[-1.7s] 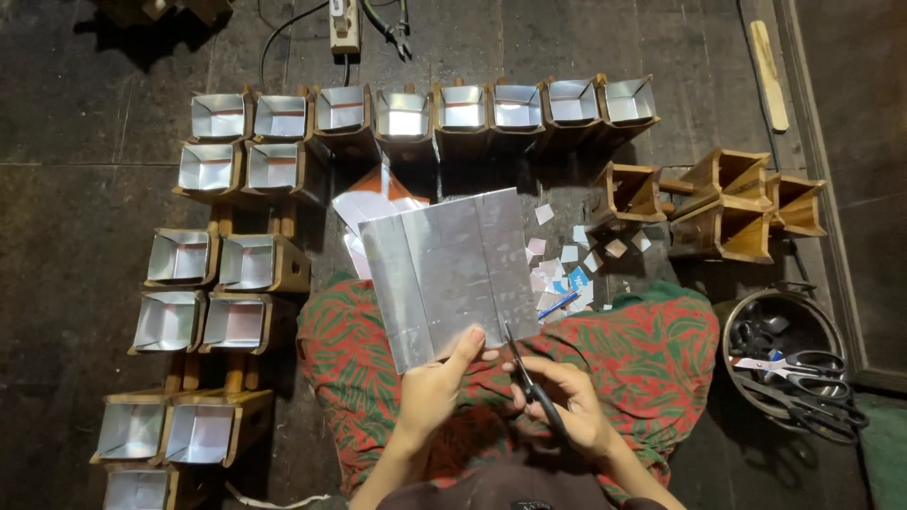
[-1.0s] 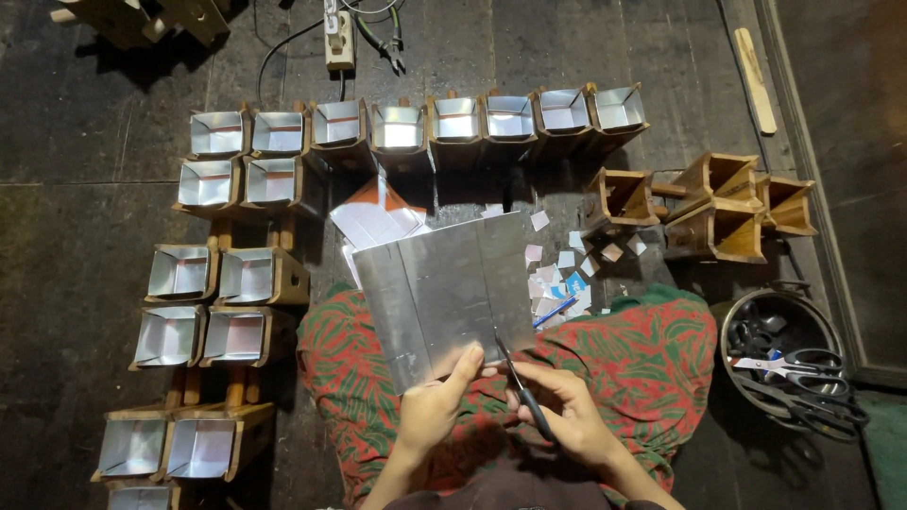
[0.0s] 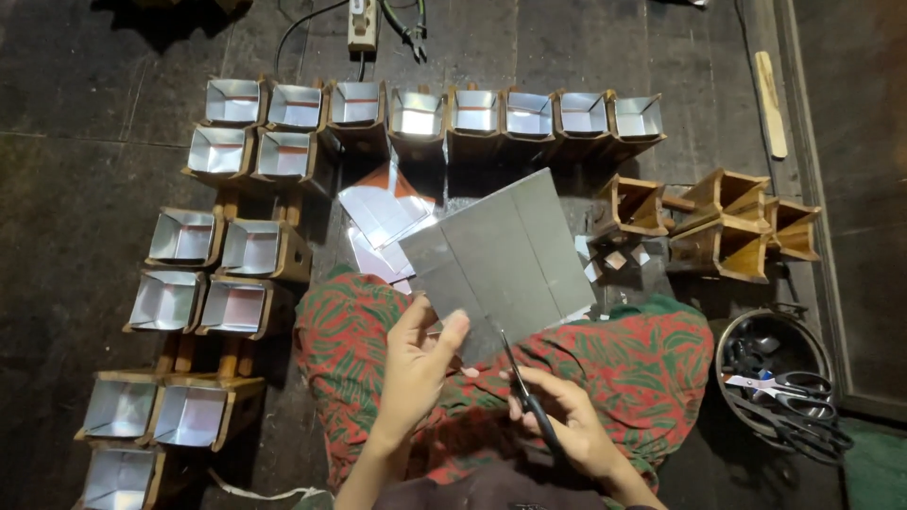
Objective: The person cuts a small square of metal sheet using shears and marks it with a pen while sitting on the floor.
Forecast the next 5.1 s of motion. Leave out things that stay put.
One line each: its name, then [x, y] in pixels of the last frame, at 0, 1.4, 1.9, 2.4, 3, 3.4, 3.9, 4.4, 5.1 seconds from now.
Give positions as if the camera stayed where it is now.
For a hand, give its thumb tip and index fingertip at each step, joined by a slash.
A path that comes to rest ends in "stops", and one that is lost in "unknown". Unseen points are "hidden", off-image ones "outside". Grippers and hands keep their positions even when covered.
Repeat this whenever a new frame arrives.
scored metal sheet: [496, 265] [498, 272] [504, 275] [511, 285] [456, 283] [475, 288] [506, 290] [471, 263] [446, 275]
black-handled scissors: [526, 394] [518, 402] [519, 399] [518, 397] [528, 400] [535, 370] [552, 386] [569, 354] [520, 385]
left hand: [462, 317]/[459, 323] [473, 334]/[435, 360] [477, 340]/[469, 352] [481, 345]/[480, 343] [492, 328]/[506, 333] [494, 331]/[496, 329] [498, 339]/[506, 366] [458, 312]/[448, 311] [475, 317]/[481, 321]
right hand: [523, 415]/[504, 376] [513, 423]/[488, 377] [514, 416]/[493, 375] [511, 416]/[501, 375] [498, 382]/[523, 353] [544, 349]/[527, 362] [564, 373]/[547, 369] [561, 365]/[546, 332] [514, 401]/[501, 364]

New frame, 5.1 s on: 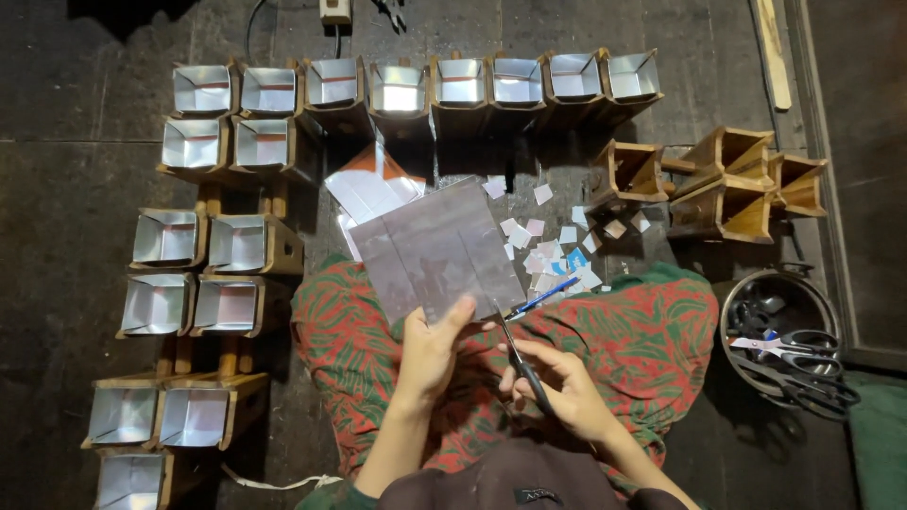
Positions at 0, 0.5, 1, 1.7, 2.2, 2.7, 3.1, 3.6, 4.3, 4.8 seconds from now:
scored metal sheet: [438, 259] [436, 259] [436, 258] [450, 270] [432, 257] [488, 246] [491, 248] [492, 247] [506, 261] [492, 245]
left hand: [471, 300]/[478, 304] [472, 305]/[442, 326] [474, 309]/[474, 325] [487, 324]/[495, 320] [462, 301]/[459, 313] [467, 310]/[458, 320] [471, 312]/[445, 337] [468, 315]/[430, 341] [482, 325]/[446, 351] [473, 301]/[474, 329]
right hand: [516, 384]/[501, 347] [516, 383]/[495, 351] [514, 384]/[492, 350] [513, 378]/[490, 347] [533, 390]/[504, 357] [520, 388]/[499, 360] [510, 394]/[491, 363] [510, 391]/[490, 360] [511, 390]/[493, 359] [516, 392]/[498, 357]

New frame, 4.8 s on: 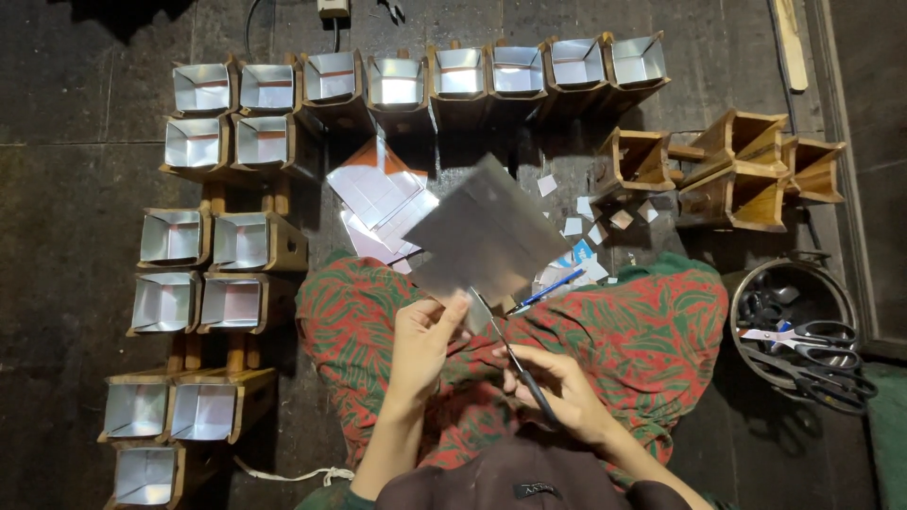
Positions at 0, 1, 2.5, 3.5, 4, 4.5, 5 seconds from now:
scored metal sheet: [486, 241] [476, 240] [447, 256] [436, 258] [476, 258] [483, 259] [491, 262]
black-handled scissors: [519, 368] [539, 343] [517, 367] [519, 369] [516, 357] [510, 371] [510, 374]
left hand: [468, 298]/[469, 326] [422, 285]/[439, 307] [475, 305]/[473, 322] [458, 305]/[446, 322] [468, 315]/[462, 320] [463, 312]/[423, 333] [467, 315]/[429, 336]
right hand: [512, 388]/[495, 354] [530, 365]/[520, 333] [510, 384]/[494, 354] [518, 392]/[492, 360] [514, 375]/[493, 349] [506, 391]/[487, 362] [507, 389]/[487, 365]

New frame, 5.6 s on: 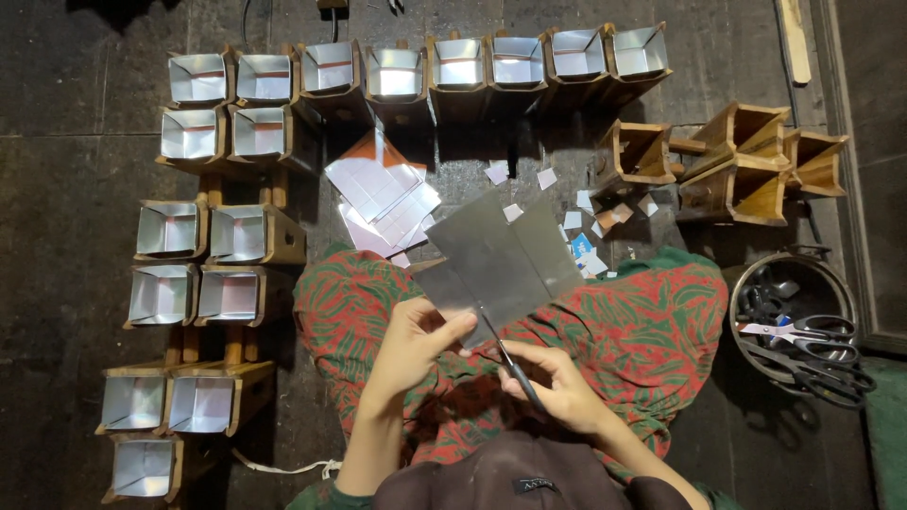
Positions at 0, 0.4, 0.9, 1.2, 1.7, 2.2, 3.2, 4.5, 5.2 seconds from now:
scored metal sheet: [497, 261] [499, 262] [508, 266] [508, 266] [460, 226] [478, 235] [439, 258] [451, 263] [427, 249]
black-handled scissors: [510, 364] [511, 361] [515, 353] [516, 353] [518, 360] [549, 324] [512, 359] [515, 353] [519, 363]
left hand: [475, 317]/[447, 340] [475, 318]/[435, 332] [486, 324]/[467, 300] [478, 325]/[470, 310] [448, 280]/[415, 309] [456, 287]/[428, 310] [468, 296]/[468, 306] [483, 308]/[493, 306] [449, 291]/[447, 293]
right hand: [504, 381]/[486, 357] [505, 380]/[489, 341] [510, 370]/[504, 340] [514, 367]/[502, 351] [514, 364]/[503, 327] [545, 338]/[530, 312] [508, 376]/[488, 346] [506, 370]/[488, 337] [516, 382]/[492, 353]

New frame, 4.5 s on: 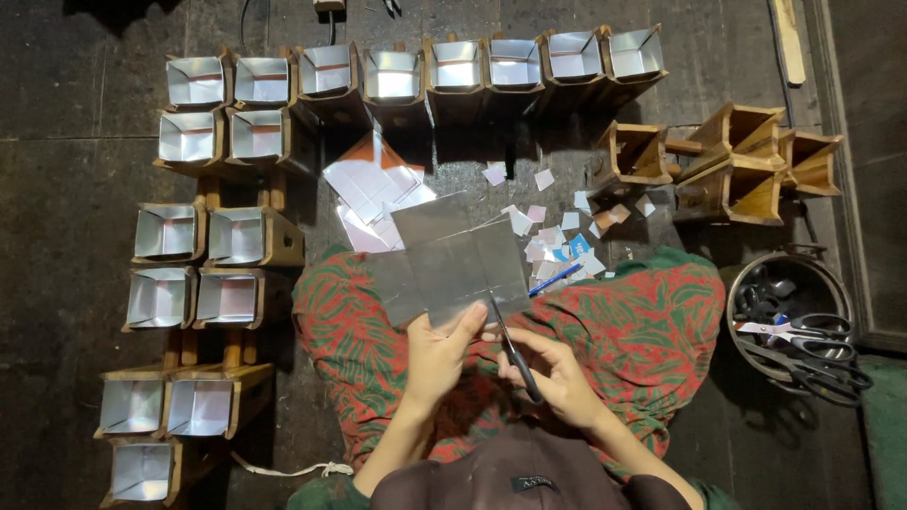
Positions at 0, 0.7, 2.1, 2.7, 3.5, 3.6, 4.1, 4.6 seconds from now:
scored metal sheet: [448, 264] [424, 250] [476, 247] [494, 253] [445, 247] [460, 253] [443, 250] [374, 263]
black-handled scissors: [513, 353] [517, 363] [507, 366] [509, 364] [517, 348] [512, 336] [546, 291] [501, 256]
left hand: [481, 308]/[491, 306] [447, 292]/[445, 294] [460, 304]/[440, 331] [473, 314]/[453, 343] [464, 293]/[480, 298] [484, 301]/[456, 343] [438, 291]/[441, 292] [371, 297]/[345, 295]
right hand: [504, 370]/[486, 337] [515, 382]/[490, 353] [501, 381]/[482, 352] [503, 381]/[483, 343] [501, 359]/[509, 321] [492, 340]/[512, 304] [553, 290]/[551, 270] [485, 262]/[499, 244]

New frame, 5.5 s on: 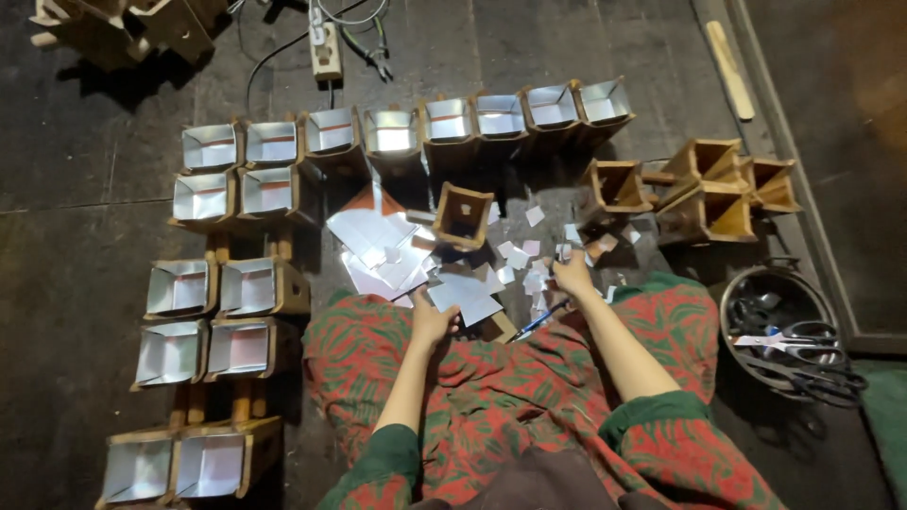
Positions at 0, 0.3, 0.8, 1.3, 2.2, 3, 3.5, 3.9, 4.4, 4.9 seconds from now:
scored metal sheet: [465, 295] [471, 308] [466, 300] [470, 295] [480, 306] [481, 306] [481, 307] [482, 309] [480, 309] [486, 317]
black-handled scissors: [565, 258] [582, 279] [578, 286] stops
small square wooden block: [500, 327] [500, 327] [491, 326] [492, 329] [484, 297] [479, 309] stops
left hand: [459, 306]/[427, 288] [458, 318]/[438, 296] [449, 308]/[434, 300] [447, 306]/[435, 300] [461, 311]/[451, 300] [490, 323]/[477, 294] [492, 321]/[477, 294] [492, 324]/[478, 296] [493, 322]/[476, 296] [476, 293]/[470, 293]
right hand: [546, 257]/[565, 254] [563, 292]/[580, 282] [493, 337]/[513, 306] [491, 344]/[513, 314] [503, 294]/[504, 291] [509, 295]/[502, 284] [506, 296]/[504, 285] [510, 294]/[504, 287] [502, 288]/[499, 286] [498, 284]/[498, 280]

